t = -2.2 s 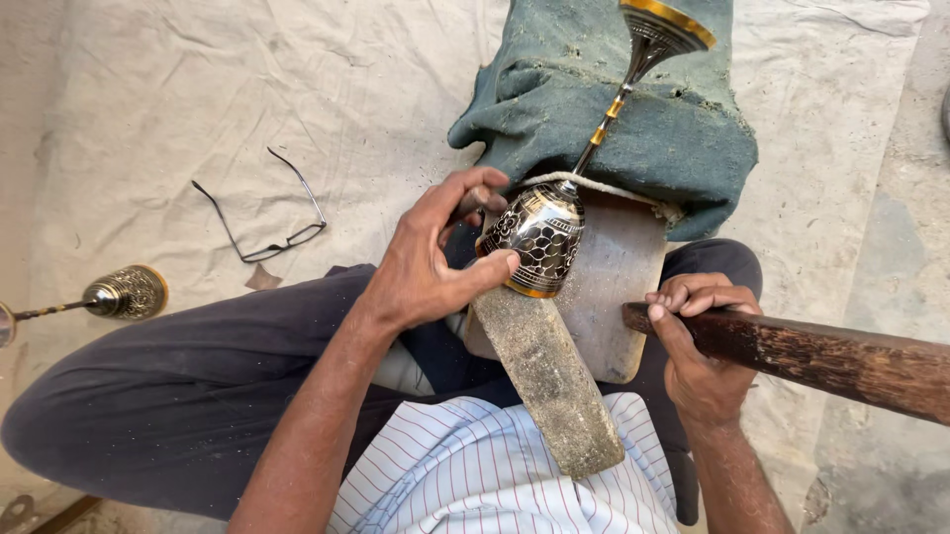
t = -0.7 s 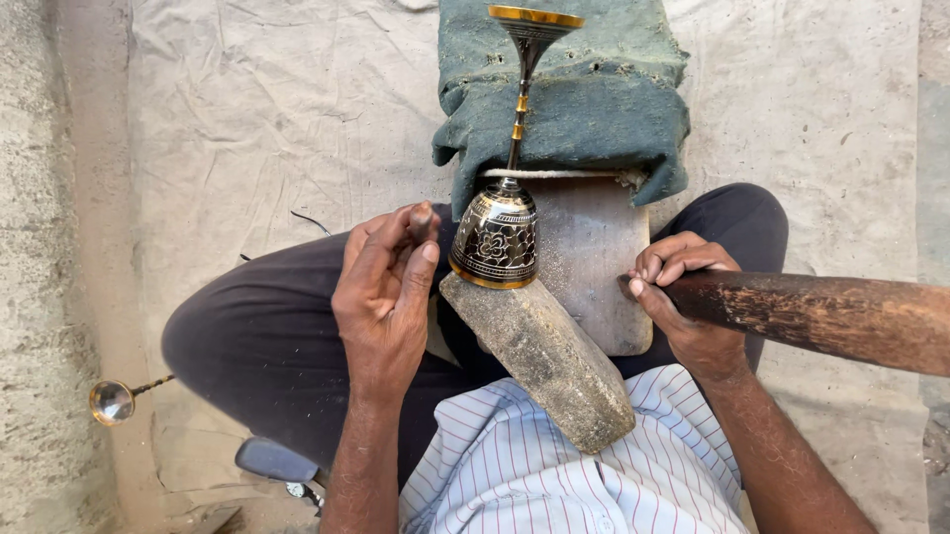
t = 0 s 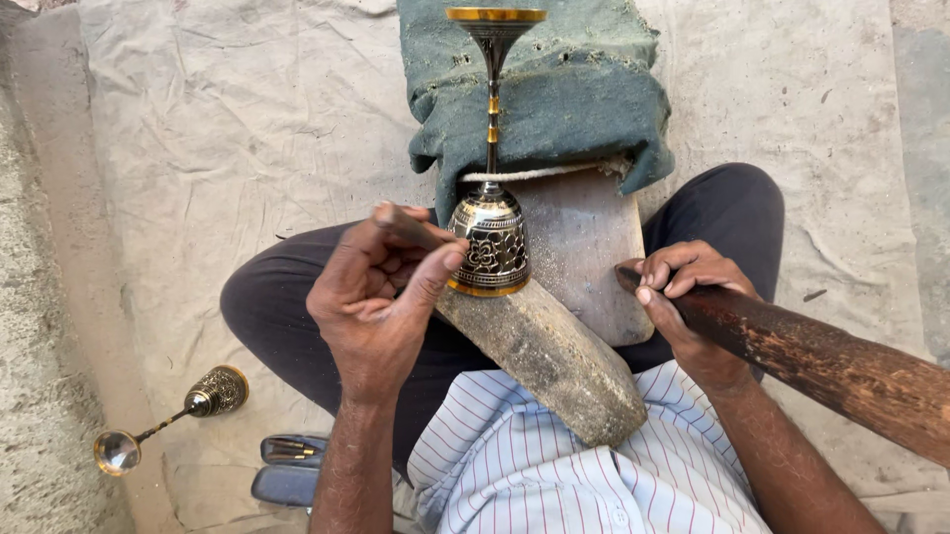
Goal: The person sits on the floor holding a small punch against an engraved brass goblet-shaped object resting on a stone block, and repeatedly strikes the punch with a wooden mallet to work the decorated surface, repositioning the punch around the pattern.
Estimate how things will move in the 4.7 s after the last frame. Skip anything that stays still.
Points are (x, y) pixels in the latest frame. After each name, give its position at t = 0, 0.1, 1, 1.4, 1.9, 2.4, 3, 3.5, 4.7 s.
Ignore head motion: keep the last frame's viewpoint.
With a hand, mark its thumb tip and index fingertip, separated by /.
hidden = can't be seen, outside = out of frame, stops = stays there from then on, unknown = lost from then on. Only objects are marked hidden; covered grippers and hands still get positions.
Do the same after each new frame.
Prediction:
engraved black and brass goblet: (490, 208) (490, 208) (490, 208) (490, 208) (490, 208) (490, 208) (514, 205) (497, 205) (508, 200)
small metal punch: (420, 233) (448, 233) (560, 228) (564, 231) (572, 235) (370, 242) (421, 235) (421, 232) (470, 245)
dark wooden stick mallet: (809, 360) (803, 342) (728, 264) (702, 273) (788, 245) (697, 333) (658, 286) stops
left hand: (450, 252)/(418, 204) (470, 255)/(442, 204) (552, 260)/(570, 201) (549, 263)/(576, 205) (544, 267)/(583, 209) (376, 240)/(384, 228) (418, 234)/(431, 224) (419, 233)/(433, 223) (489, 265)/(475, 228)
right hand: (640, 291)/(673, 283) (639, 291)/(672, 284) (753, 326)/(757, 277) (760, 324)/(762, 280) (745, 298)/(767, 263) (700, 371)/(719, 314) (519, 284)/(531, 214) (525, 283)/(513, 227) (615, 285)/(628, 230)

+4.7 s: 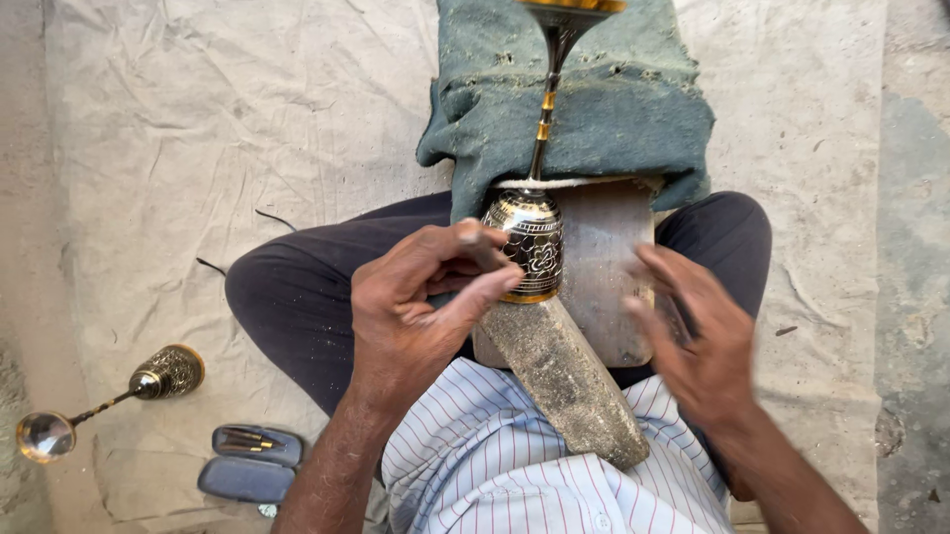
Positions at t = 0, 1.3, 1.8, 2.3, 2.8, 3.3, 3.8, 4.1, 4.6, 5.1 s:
small metal punch: (487, 252) (570, 256) (575, 249) (576, 248) (570, 249) (354, 294) (524, 216) (517, 201) (524, 196) (533, 206)
dark wooden stick mallet: (675, 316) (771, 269) (878, 224) (843, 244) (942, 293) (807, 358) (804, 324) (860, 305) (768, 97) (858, 96)
left hand: (505, 275)/(494, 234) (559, 282)/(573, 228) (557, 284)/(576, 224) (559, 282)/(573, 219) (556, 280)/(570, 216) (353, 310)/(348, 274) (542, 248)/(528, 186) (546, 232)/(520, 171) (547, 232)/(517, 177) (551, 229)/(524, 183)
right hand: (622, 304)/(641, 249) (833, 349)/(852, 319) (843, 342)/(857, 313) (848, 331)/(861, 299) (854, 335)/(868, 302) (653, 330)/(688, 316) (677, 323)/(701, 304) (788, 305)/(821, 245) (802, 208)/(817, 152) (807, 195)/(817, 139)

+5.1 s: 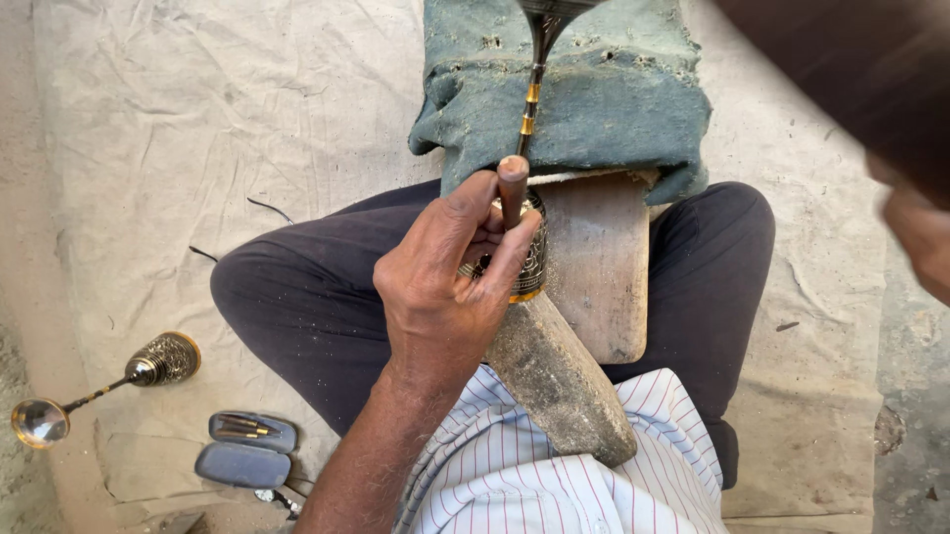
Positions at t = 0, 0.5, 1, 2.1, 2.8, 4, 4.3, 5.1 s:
small metal punch: (512, 193) (516, 189) (499, 205) hidden (495, 208) (580, 230) (587, 229) (589, 224)
dark wooden stick mallet: (868, 74) (859, 77) (882, 116) (661, 197) (729, 278) (769, 273) (855, 224) (895, 252)
left hand: (533, 218)/(501, 169) (535, 224)/(509, 164) (528, 227)/(503, 181) (516, 234)/(484, 210) (515, 246)/(494, 176) (555, 267)/(578, 194) (559, 265)/(585, 194) (566, 260)/(594, 188)
right hand: (811, 183)/(824, 122) (835, 200)/(837, 141) (852, 237)/(846, 181) (855, 207)/(805, 137) (676, 348)/(693, 311) (768, 353)/(800, 318) (762, 344)/(801, 315) (786, 342)/(817, 347)

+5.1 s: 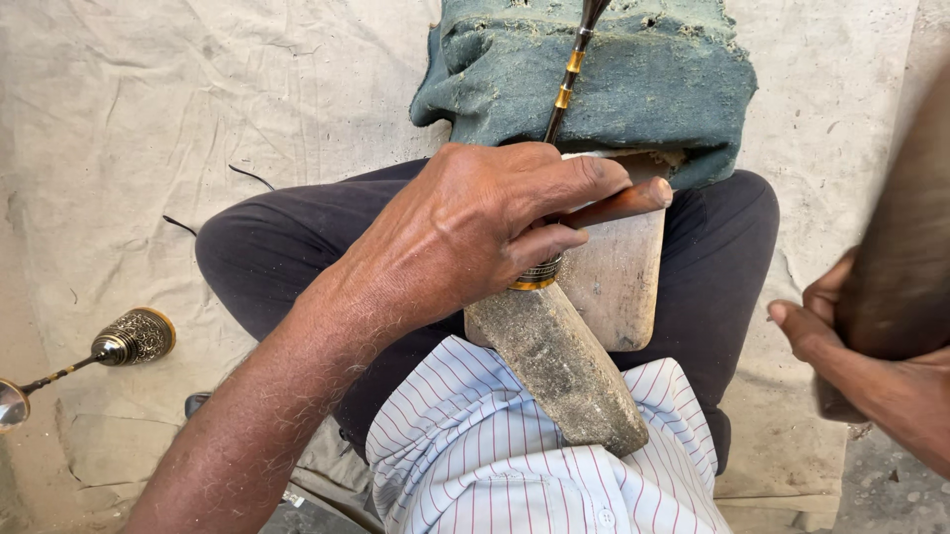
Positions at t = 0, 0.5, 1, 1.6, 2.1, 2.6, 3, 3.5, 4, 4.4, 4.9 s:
small metal punch: (616, 205) (616, 202) (622, 199) (617, 194) (608, 191) (615, 178) (610, 183) (601, 180) (578, 170) (588, 158) (580, 226)
dark wooden stick mallet: (905, 245) (789, 249) (839, 221) (812, 228) (868, 198) (815, 194) (936, 177) (803, 216) (858, 351) (852, 288) (852, 328)
left hand: (586, 244)/(626, 164) (582, 244)/(626, 162) (585, 241)/(631, 163) (584, 236)/(622, 159) (579, 232)/(617, 155) (579, 232)/(620, 152) (577, 231)/(612, 153) (573, 227)/(603, 145) (570, 223)/(589, 146) (569, 217)/(591, 136) (578, 257)/(592, 207)
right hand: (788, 332)/(818, 338) (770, 333)/(805, 312) (786, 329)/(808, 318) (787, 329)/(831, 300) (787, 349)/(812, 332) (794, 297)/(838, 282) (795, 308)/(851, 291) (806, 347)/(848, 308) (758, 341)/(804, 313) (746, 300)/(767, 294) (829, 313)/(879, 276)

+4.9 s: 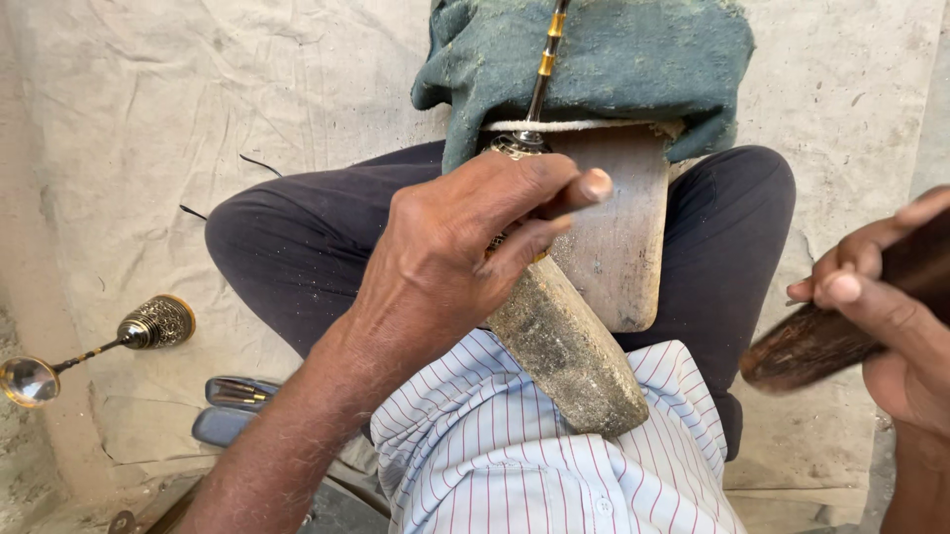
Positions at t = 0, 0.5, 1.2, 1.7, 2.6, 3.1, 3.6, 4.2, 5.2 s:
small metal punch: (570, 197) (557, 184) (566, 187) (578, 183) (566, 184) (586, 192) (596, 197) (332, 198) hidden
dark wooden stick mallet: (868, 304) (763, 193) (770, 181) (930, 227) (815, 157) (907, 202) (752, 216) (727, 226) (730, 166)
left hand: (569, 230)/(580, 176) (556, 219)/(558, 156) (560, 218)/(561, 151) (562, 221)/(572, 157) (564, 220)/(575, 153) (578, 233)/(599, 171) (578, 224)/(608, 187) (368, 198)/(336, 163) (536, 209)/(559, 201)
right hand: (844, 290)/(898, 249) (833, 263)/(852, 214) (874, 269)/(882, 226) (849, 253)/(875, 210) (855, 268)/(876, 228) (809, 282)/(834, 271) (764, 291)/(778, 261) (688, 255)/(707, 230) (685, 209)/(704, 197)

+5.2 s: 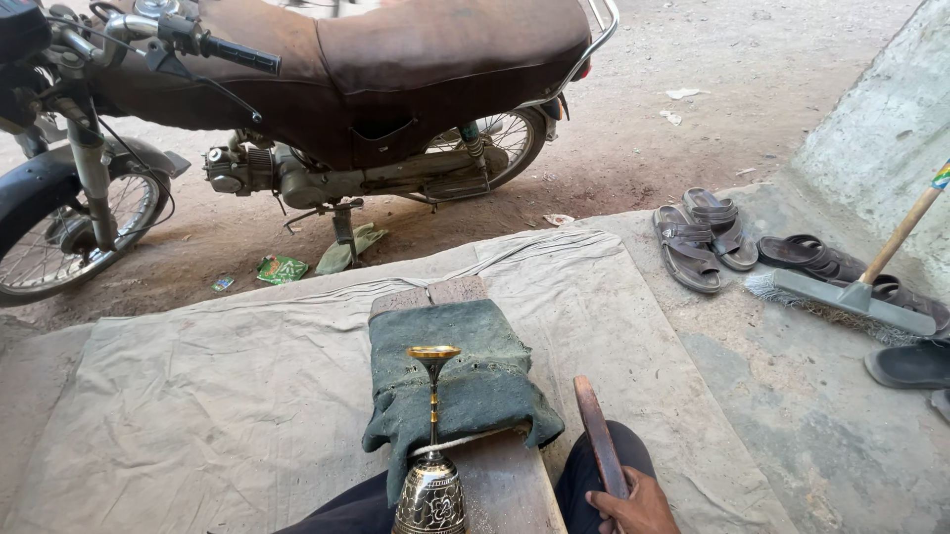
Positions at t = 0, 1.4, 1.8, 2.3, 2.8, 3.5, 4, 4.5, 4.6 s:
small metal punch: hidden outside outside outside outside (423, 486) (447, 464) (472, 469) (474, 470)
dark wooden stick mallet: (601, 448) (604, 453) (607, 457) (608, 457) (613, 464) (659, 443) (674, 414) (684, 397) (712, 397)
left hand: (468, 520)/(485, 508) (501, 525)/(475, 520) (499, 529)/(471, 518) (494, 530)/(469, 518) (432, 530)/(414, 533) (439, 513)/(422, 466) (459, 507)/(448, 449) (467, 504)/(466, 448) (468, 503)/(466, 448)
right hand: (585, 490)/(600, 476) (590, 493)/(601, 482) (591, 493)/(604, 483) (591, 493)/(604, 485) (591, 490)/(604, 481) (646, 521)/(649, 470) (685, 527)/(676, 495) (738, 467)/(713, 452) (769, 485)/(741, 458)

